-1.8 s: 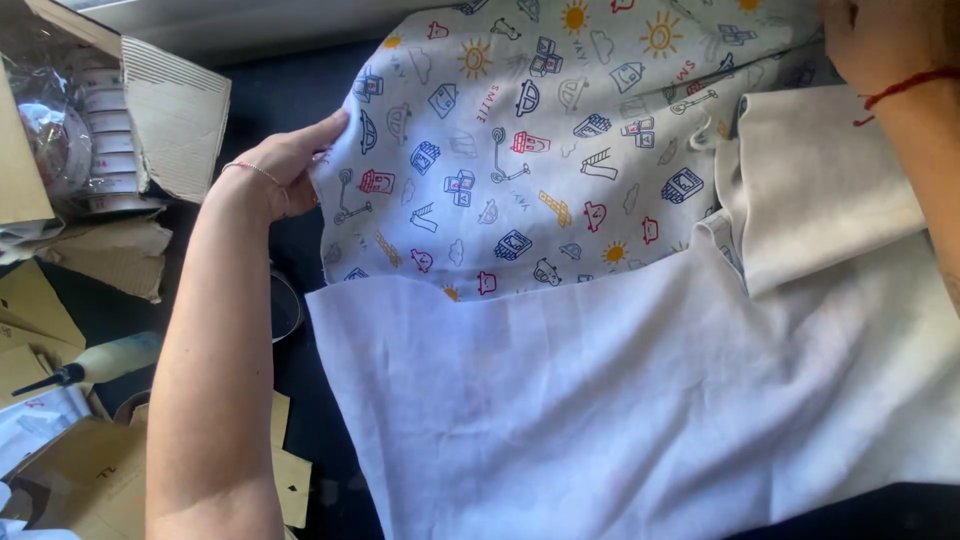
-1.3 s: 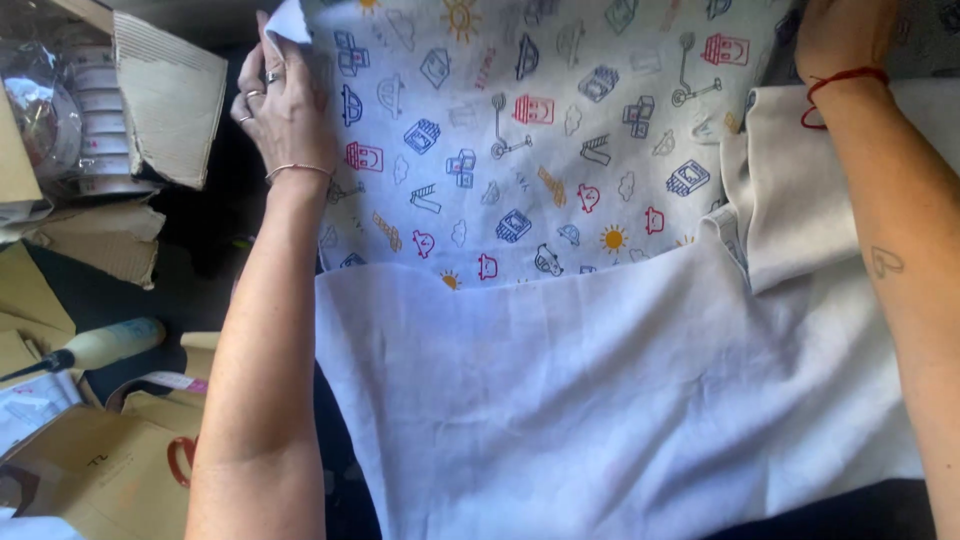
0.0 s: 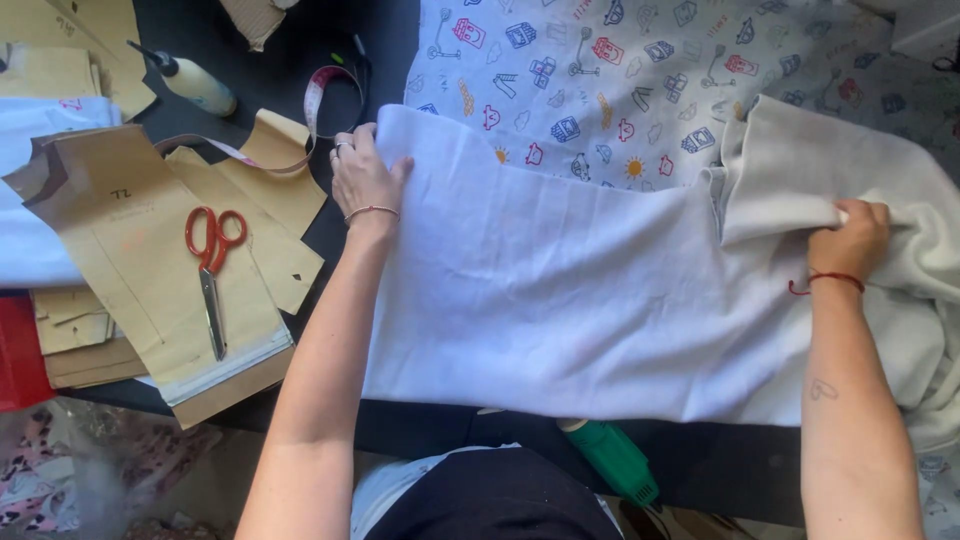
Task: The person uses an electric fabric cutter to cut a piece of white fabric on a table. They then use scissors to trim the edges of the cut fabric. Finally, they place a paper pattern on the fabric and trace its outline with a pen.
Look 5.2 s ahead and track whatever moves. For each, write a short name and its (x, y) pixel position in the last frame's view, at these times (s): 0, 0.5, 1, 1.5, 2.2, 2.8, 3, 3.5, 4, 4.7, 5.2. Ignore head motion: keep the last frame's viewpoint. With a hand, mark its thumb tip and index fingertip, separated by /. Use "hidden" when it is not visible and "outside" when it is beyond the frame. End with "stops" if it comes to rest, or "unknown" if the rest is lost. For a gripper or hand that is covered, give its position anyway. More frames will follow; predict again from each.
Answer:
white printed fabric: (645, 240) (617, 236) (618, 218) (646, 237) (648, 221) (647, 162) (646, 154) (656, 162) (659, 161) (654, 159) (676, 165)
left hand: (404, 161)/(370, 130) (351, 106)/(328, 123) (413, 159)/(391, 118) (381, 356)/(371, 350) (367, 377)/(347, 395) (363, 146)/(368, 145) (372, 118)/(367, 117) (443, 153)/(426, 154) (452, 165)/(443, 159) (419, 116)/(398, 104) (421, 258)/(405, 248)

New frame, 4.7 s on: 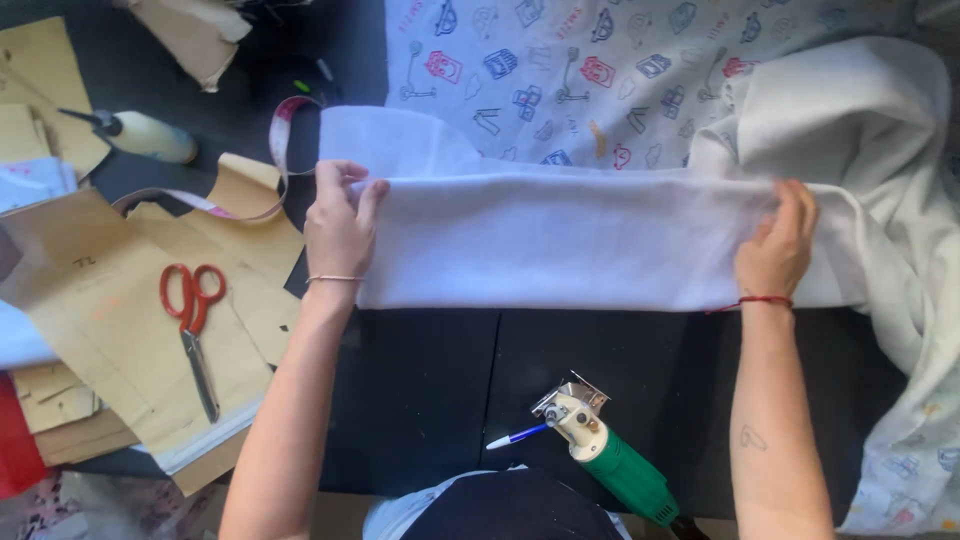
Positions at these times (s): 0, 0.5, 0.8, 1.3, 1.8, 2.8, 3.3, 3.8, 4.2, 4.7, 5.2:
white printed fabric: (645, 187) (660, 202) (641, 224) (619, 211) (588, 189) (599, 198) (556, 152) stops
blue and white pen: (519, 436) (519, 436) (519, 436) (519, 436) (519, 436) (519, 436) (519, 436) (481, 420) (388, 411) (384, 402) (360, 409)
paper pattern marked T2: (135, 330) (135, 330) (135, 330) (135, 330) (135, 330) (135, 330) (135, 330) (135, 330) (155, 318) (238, 306) (238, 306)
left hand: (383, 186)/(361, 173) (384, 378)/(368, 362) (336, 287)/(302, 306) (422, 286)/(402, 269) (378, 183)/(355, 188) (541, 239)/(523, 182) (400, 355)/(405, 324) (171, 436)/(154, 418) (117, 380)/(68, 347) (150, 378)/(125, 352) (138, 309)/(81, 270)
right hand: (770, 225)/(771, 186) (913, 303)/(906, 294) (941, 310)/(936, 304) unknown

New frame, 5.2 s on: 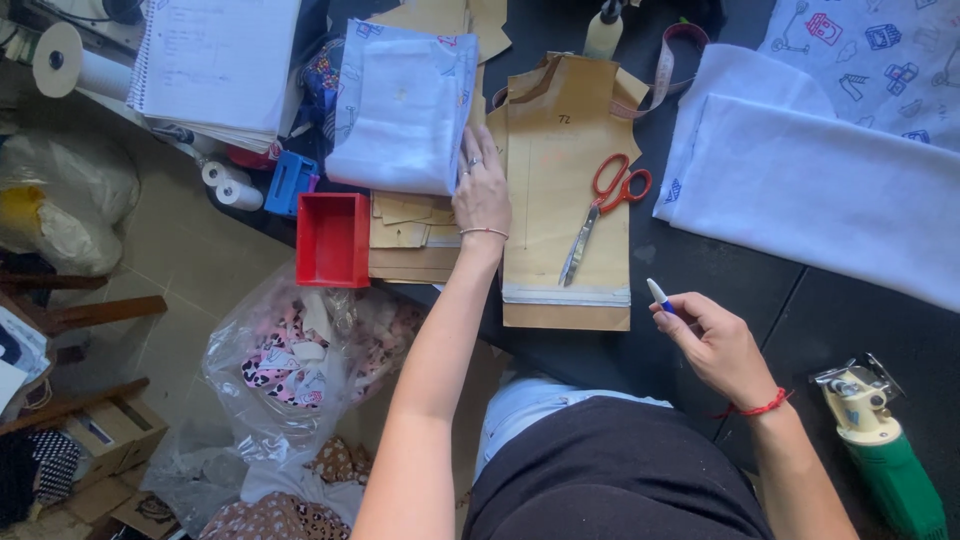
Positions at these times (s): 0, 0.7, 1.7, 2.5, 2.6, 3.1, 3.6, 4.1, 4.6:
blue and white pen: (666, 305) (690, 305) hidden outside outside outside outside outside outside
paper pattern marked 4 Del: (480, 112) (521, 103) (883, 200) (876, 208) (871, 209) (879, 204) (878, 207) (883, 210) (870, 197)
left hand: (488, 175)/(482, 126) (458, 80)/(445, 109) (748, 220)/(755, 196) (754, 256)/(728, 174) (751, 257)/(738, 182) (744, 189)/(709, 170) (728, 172)/(726, 167) (718, 169)/(715, 163) (710, 166)/(720, 159)
right hand: (660, 312)/(654, 312) (667, 312)/(661, 290) outside outside outside outside outside outside outside

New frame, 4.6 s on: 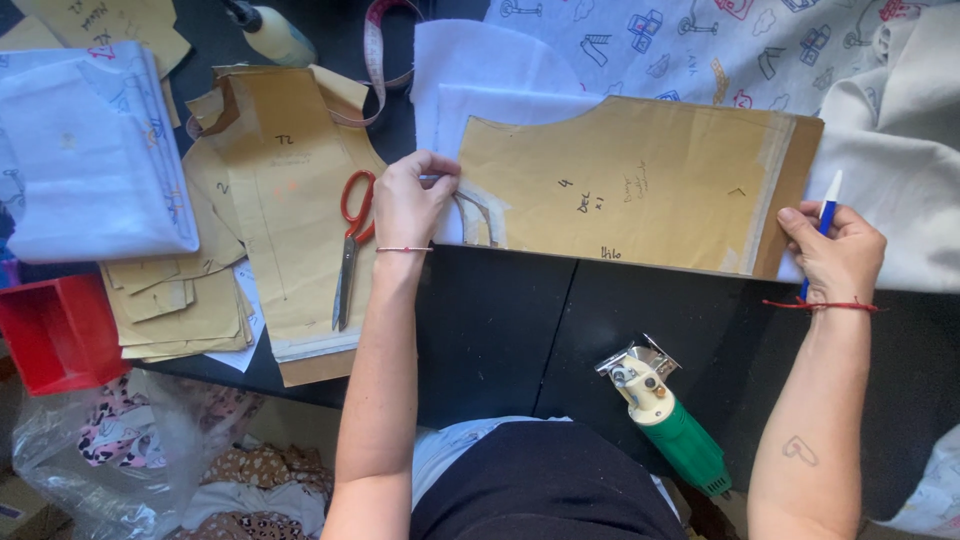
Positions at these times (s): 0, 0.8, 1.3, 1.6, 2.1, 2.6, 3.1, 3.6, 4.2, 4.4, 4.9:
blue and white pen: (825, 218) (824, 219) (827, 209) (832, 164) (843, 129) (833, 202) (855, 231) (498, 182) (474, 152) (510, 119) (545, 111)
left hand: (451, 182)/(460, 173) (512, 188)/(525, 186) (637, 256)/(630, 208) (671, 240)/(724, 117) (697, 177)/(745, 127) (668, 232)/(733, 152) (584, 262)/(586, 207) (581, 259)/(569, 219) (583, 258)/(578, 224) (583, 260)/(581, 217) (583, 259)/(578, 212)
right hand: (783, 209)/(799, 207) (782, 217)/(798, 219) (781, 211)/(807, 203) (798, 163)/(825, 156) (780, 141)/(830, 125) (780, 213)/(822, 198) (838, 218)/(839, 226) (482, 202)/(482, 199) (452, 171)/(455, 165) (492, 127)/(491, 127) (524, 109)/(523, 107)

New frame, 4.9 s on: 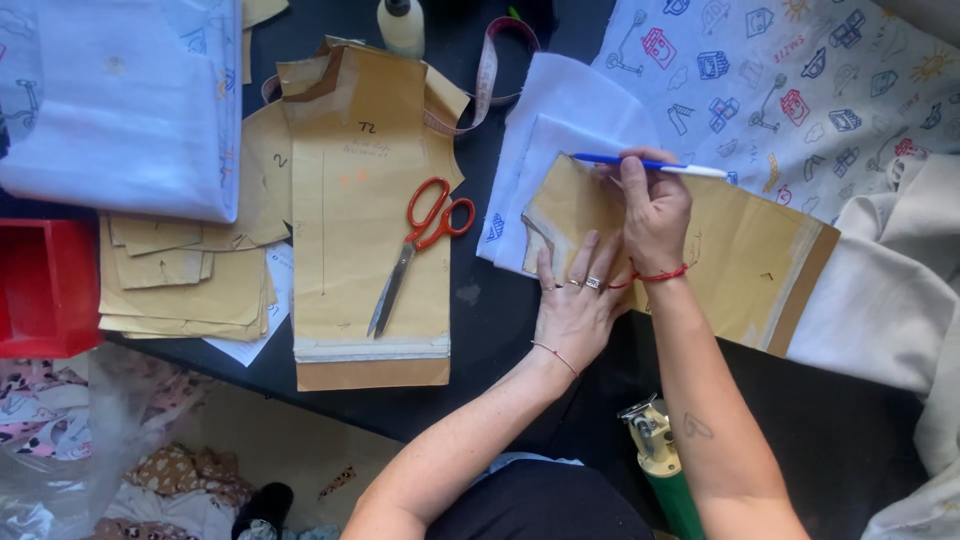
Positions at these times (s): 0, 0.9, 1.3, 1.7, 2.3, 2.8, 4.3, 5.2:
blue and white pen: (648, 165) (876, 286) (878, 289) (874, 308) (874, 306) (855, 459) (809, 345) (819, 339)
paper pattern marked 4 Del: (682, 247) (667, 249) (628, 245) (643, 243) (641, 242) (636, 240) (654, 236) (671, 246)
paper pattern marked T4 Esp: hidden hidden hidden hidden hidden hidden (317, 214) (292, 233)
left hand: (629, 307)/(638, 262) (682, 318)/(670, 264) (769, 327)/(821, 257) (756, 345)/(828, 260) (752, 342)/(826, 258) (746, 342)/(820, 263) (169, 398)/(167, 394) (546, 202)/(547, 186)
right hand: (630, 158)/(624, 156) (873, 256)/(878, 263) (878, 273)/(880, 267) (872, 293)/(870, 285) (873, 291)/(870, 282) (867, 431)/(842, 433) (775, 327)/(790, 326) (779, 321)/(791, 321)

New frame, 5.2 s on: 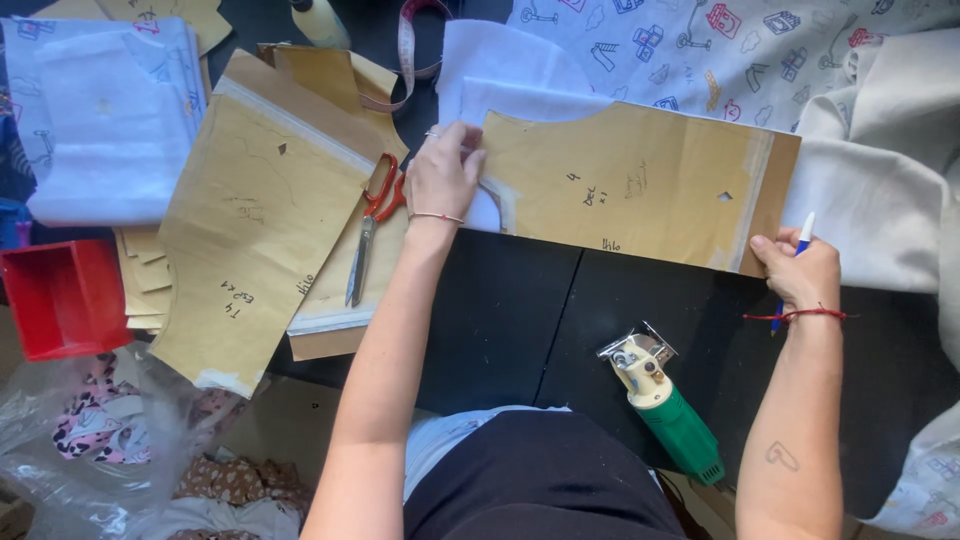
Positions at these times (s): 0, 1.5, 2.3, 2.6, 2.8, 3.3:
blue and white pen: (801, 251) (828, 237) (531, 205) (566, 254) (776, 252) (768, 261)
paper pattern marked T4 Esp: (270, 218) (270, 218) (270, 218) (270, 218) (270, 218) (257, 237)
left hand: (479, 155)/(477, 139) (476, 149)/(478, 134) (479, 157)/(477, 138) (477, 156)/(479, 138) (380, 194)/(391, 158) (320, 251)/(295, 168)
right hand: (757, 239)/(771, 238) (784, 231)/(816, 218) (501, 198)/(498, 195) (534, 244)/(531, 239) (750, 237)/(732, 233) (731, 261)/(738, 280)

